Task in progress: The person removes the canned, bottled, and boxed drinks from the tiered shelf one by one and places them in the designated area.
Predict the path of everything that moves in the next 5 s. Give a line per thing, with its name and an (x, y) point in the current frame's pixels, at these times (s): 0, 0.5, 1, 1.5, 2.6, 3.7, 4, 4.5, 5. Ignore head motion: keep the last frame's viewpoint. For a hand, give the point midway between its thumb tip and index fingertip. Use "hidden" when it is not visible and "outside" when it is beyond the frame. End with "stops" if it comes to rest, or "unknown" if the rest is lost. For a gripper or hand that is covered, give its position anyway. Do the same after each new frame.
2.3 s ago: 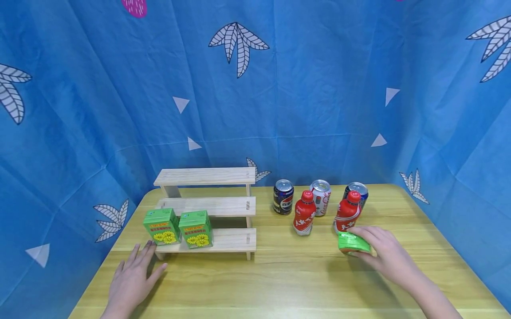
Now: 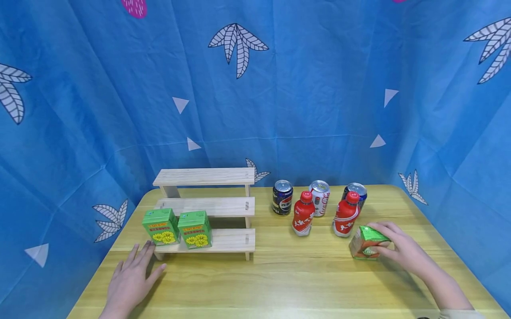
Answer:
right hand: (371, 236) (371, 233) (367, 233) (359, 230) (293, 238) (234, 231) (220, 228) (206, 226) (195, 223)

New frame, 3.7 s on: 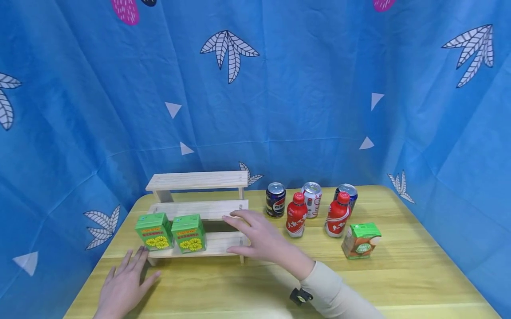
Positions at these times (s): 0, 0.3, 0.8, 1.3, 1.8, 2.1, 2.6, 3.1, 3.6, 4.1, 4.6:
green chrysanthemum tea carton: (188, 234) (188, 234) (188, 234) (187, 234) (187, 234) (186, 235) (185, 237) (201, 239) (220, 239) (238, 240) (257, 242)
right hand: (228, 233) (214, 230) (200, 229) (189, 226) (186, 228) (185, 231) (186, 234) (201, 236) (218, 236) (236, 238) (254, 239)

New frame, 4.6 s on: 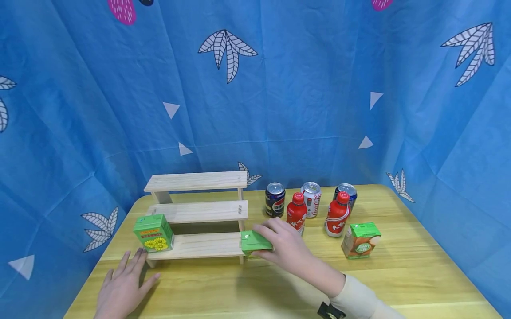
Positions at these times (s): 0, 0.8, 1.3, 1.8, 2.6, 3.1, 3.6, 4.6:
green chrysanthemum tea carton: (256, 243) (287, 246) (300, 246) (311, 246) (319, 244) (322, 243) stops
right hand: (254, 240) (283, 245) (296, 245) (307, 242) (315, 239) (320, 236) (322, 235) (315, 230)

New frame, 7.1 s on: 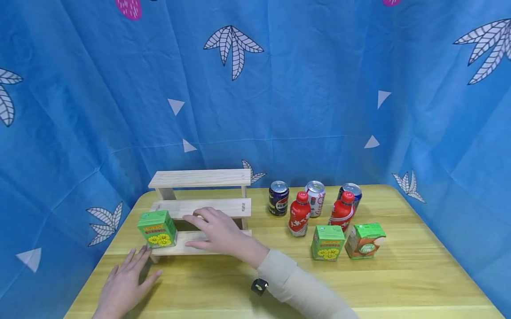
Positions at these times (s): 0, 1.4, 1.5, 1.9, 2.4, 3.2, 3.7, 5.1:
green chrysanthemum tea carton: (157, 229) (155, 230) (155, 230) (154, 231) (153, 232) (165, 229) (180, 228) (227, 227)
right hand: (189, 230) (158, 221) (157, 221) (157, 223) (156, 225) (168, 224) (182, 222) (227, 222)

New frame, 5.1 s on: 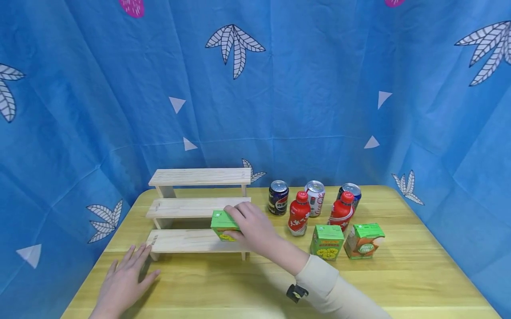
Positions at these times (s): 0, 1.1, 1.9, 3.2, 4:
green chrysanthemum tea carton: (227, 225) (264, 234) (275, 240) (282, 241) (285, 241)
right hand: (227, 220) (263, 229) (273, 234) (280, 234) (282, 234)

